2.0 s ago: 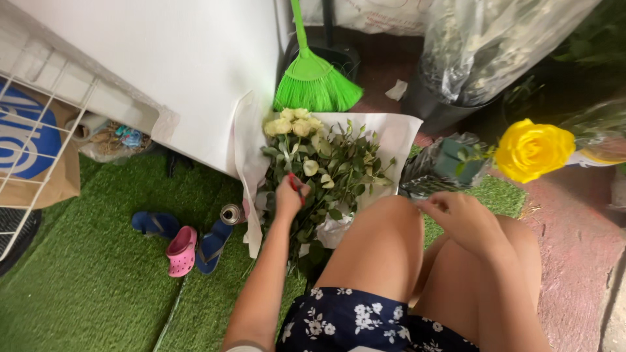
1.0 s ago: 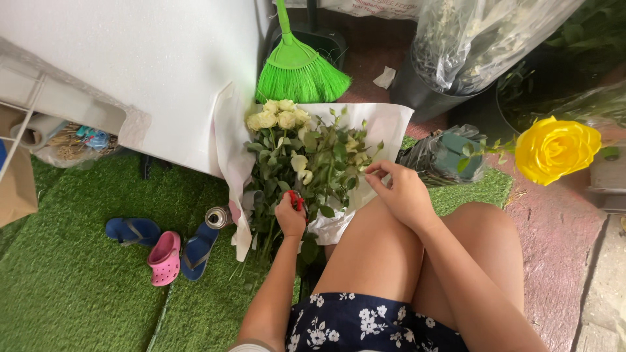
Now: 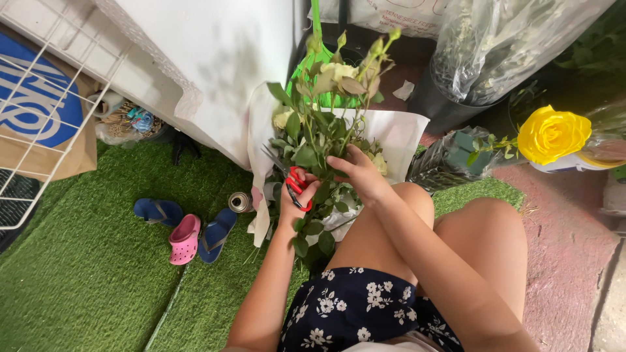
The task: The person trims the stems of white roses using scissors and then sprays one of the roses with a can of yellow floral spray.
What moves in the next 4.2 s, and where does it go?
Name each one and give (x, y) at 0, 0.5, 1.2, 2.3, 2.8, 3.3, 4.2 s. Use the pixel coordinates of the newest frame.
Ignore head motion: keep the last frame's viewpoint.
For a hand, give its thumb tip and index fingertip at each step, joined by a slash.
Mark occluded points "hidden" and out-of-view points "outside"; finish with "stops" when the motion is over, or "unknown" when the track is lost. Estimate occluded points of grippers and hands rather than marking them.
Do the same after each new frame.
red-handled scissors: (292, 179) (303, 183) (292, 224) (299, 215) (302, 216) (307, 207) (311, 201)
long-stemmed white rose: (335, 86) (347, 90) (364, 93) (348, 90) (372, 81) (357, 91) (343, 95)
left hand: (319, 181)/(304, 179) (331, 183)/(319, 176) (311, 221)/(308, 221) (307, 224)/(299, 228) (315, 219)/(310, 227) (310, 218)/(301, 205) (313, 211)/(308, 203)
right hand: (329, 157)/(344, 149) (333, 152)/(340, 155) (325, 144)/(331, 148) (324, 146)/(332, 151) (333, 140)/(338, 139) (327, 148)/(332, 139) (319, 151)/(331, 160)

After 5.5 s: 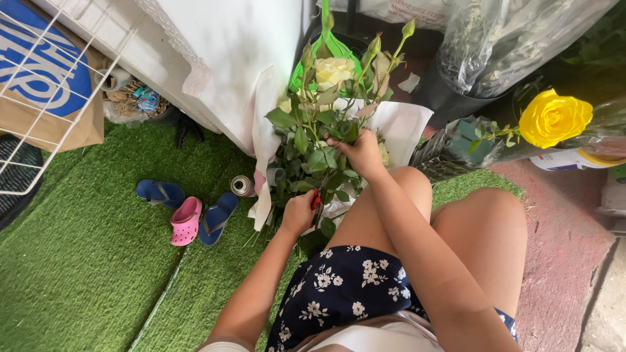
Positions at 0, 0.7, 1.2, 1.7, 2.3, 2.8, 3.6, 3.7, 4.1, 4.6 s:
red-handled scissors: (317, 198) (303, 161) (260, 153) (276, 157) (301, 167) (320, 195) (318, 207) (316, 210) (330, 184) (324, 177)
long-stemmed white rose: (334, 80) (346, 79) (303, 65) (312, 65) (371, 78) (357, 81) (364, 72) (354, 68) (344, 67) (357, 70)
left hand: (319, 200)/(312, 205) (331, 163)/(318, 159) (295, 151)/(274, 151) (313, 157)/(290, 157) (322, 162)/(311, 157) (333, 199)/(327, 212) (328, 210)/(325, 220) (324, 215)/(321, 221) (341, 187)/(337, 195) (332, 184)/(328, 193)
right hand: (323, 141)/(328, 139) (333, 140)/(337, 137) (343, 149)/(362, 143) (328, 144)/(333, 137) (341, 133)/(345, 133) (338, 136)/(340, 137) (334, 132)/(336, 134) (336, 130)/(338, 129) (331, 129)/(332, 141) (336, 126)/(340, 116)

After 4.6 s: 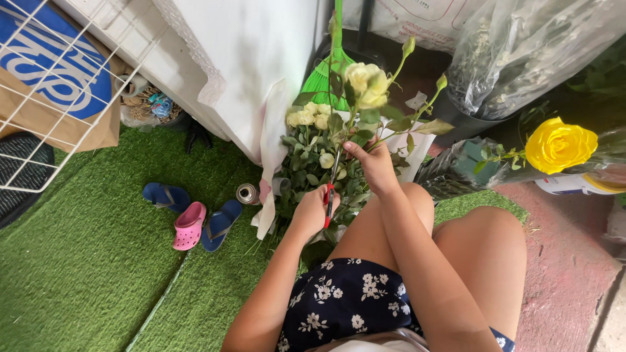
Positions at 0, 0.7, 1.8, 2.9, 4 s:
red-handled scissors: (330, 192) (326, 189) (324, 210) (332, 183) (334, 207)
long-stemmed white rose: (367, 90) (360, 104) (355, 103) (353, 100) (343, 113)
left hand: (337, 199)/(333, 208) (329, 192)/(323, 203) (332, 216)/(330, 224) (337, 188)/(330, 197) (348, 219)/(345, 230)
right hand: (344, 143)/(348, 133) (338, 146)/(342, 155) (340, 152)/(342, 156) (345, 146)/(348, 141) (340, 149)/(347, 145)

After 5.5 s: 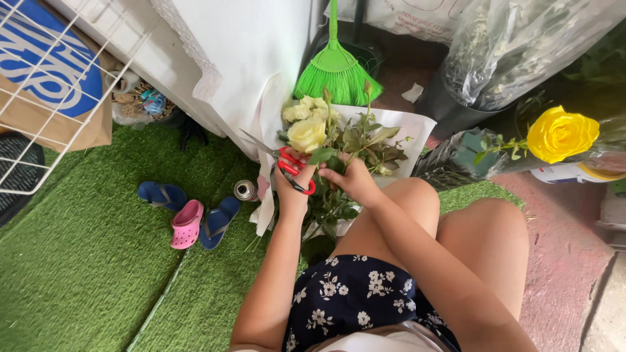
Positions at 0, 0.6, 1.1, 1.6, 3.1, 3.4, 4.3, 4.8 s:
red-handled scissors: (285, 162) (281, 159) (297, 158) (291, 146) (293, 171) (300, 194) (313, 204) (313, 204)
long-stemmed white rose: (307, 136) (313, 152) (331, 145) (329, 137) (349, 137) (341, 139) (329, 154) (346, 136)
floral spray can: (246, 191) (246, 191) (246, 191) (246, 191) (246, 191) (246, 191) (227, 198) (302, 173)
left hand: (321, 158)/(304, 157) (316, 166)/(299, 160) (334, 166)/(317, 155) (328, 153)/(309, 153) (317, 172)/(299, 175) (306, 207)/(298, 195) (239, 196)/(198, 189) (319, 179)/(313, 150)
right hand: (319, 173)/(324, 170) (323, 187)/(334, 188) (339, 161)/(345, 155) (349, 153)/(349, 157) (335, 157)/(343, 153) (325, 160)/(334, 155) (333, 156)/(336, 157) (352, 141)/(354, 140)

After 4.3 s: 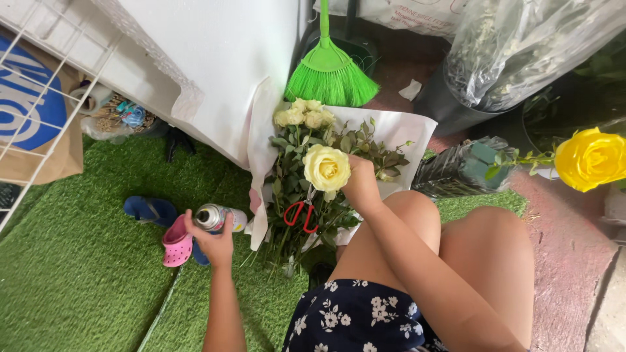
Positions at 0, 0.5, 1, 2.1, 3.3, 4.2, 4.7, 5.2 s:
long-stemmed white rose: (327, 168) (345, 150) (344, 149) (340, 150) (337, 141) (346, 132) (345, 147) (341, 155)
floral spray can: (219, 219) (301, 208) (319, 207) (314, 195) (316, 194) (328, 201) (313, 194) (312, 193)
left hand: (232, 214)/(187, 210) (319, 206)/(312, 178) (332, 207)/(334, 173) (326, 193)/(327, 158) (321, 193)/(330, 159) (334, 197)/(341, 168) (321, 190)/(322, 155) (319, 193)/(327, 155)
right hand: (332, 170)/(335, 171) (352, 155)/(353, 153) (354, 151)/(356, 157) (350, 153)/(353, 154) (352, 155)/(348, 150) (346, 155)/(352, 153) (349, 152)/(352, 155) (346, 153)/(348, 156)

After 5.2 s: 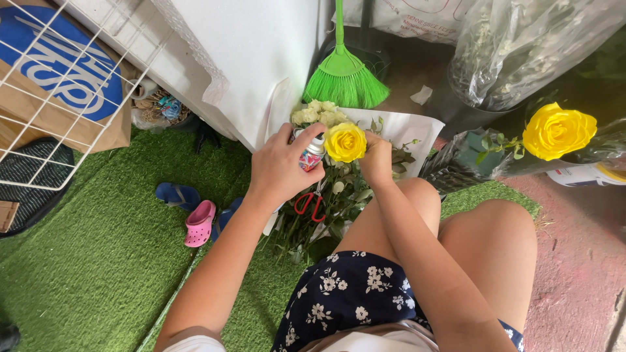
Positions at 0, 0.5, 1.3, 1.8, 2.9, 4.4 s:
long-stemmed white rose: (345, 143) (342, 145) (347, 135) (359, 112) (352, 113) (417, 158)
floral spray can: (308, 156) (313, 157) (316, 172) (322, 152) (315, 150) (261, 197)
left hand: (317, 163)/(323, 128) (320, 162)/(330, 125) (323, 180)/(330, 147) (336, 153)/(333, 119) (328, 151)/(321, 117) (265, 190)/(223, 183)
right hand: (349, 141)/(351, 145) (347, 138)/(343, 137) (352, 137)/(353, 140) (337, 140)/(335, 137) (336, 143)/(333, 140) (411, 164)/(424, 170)

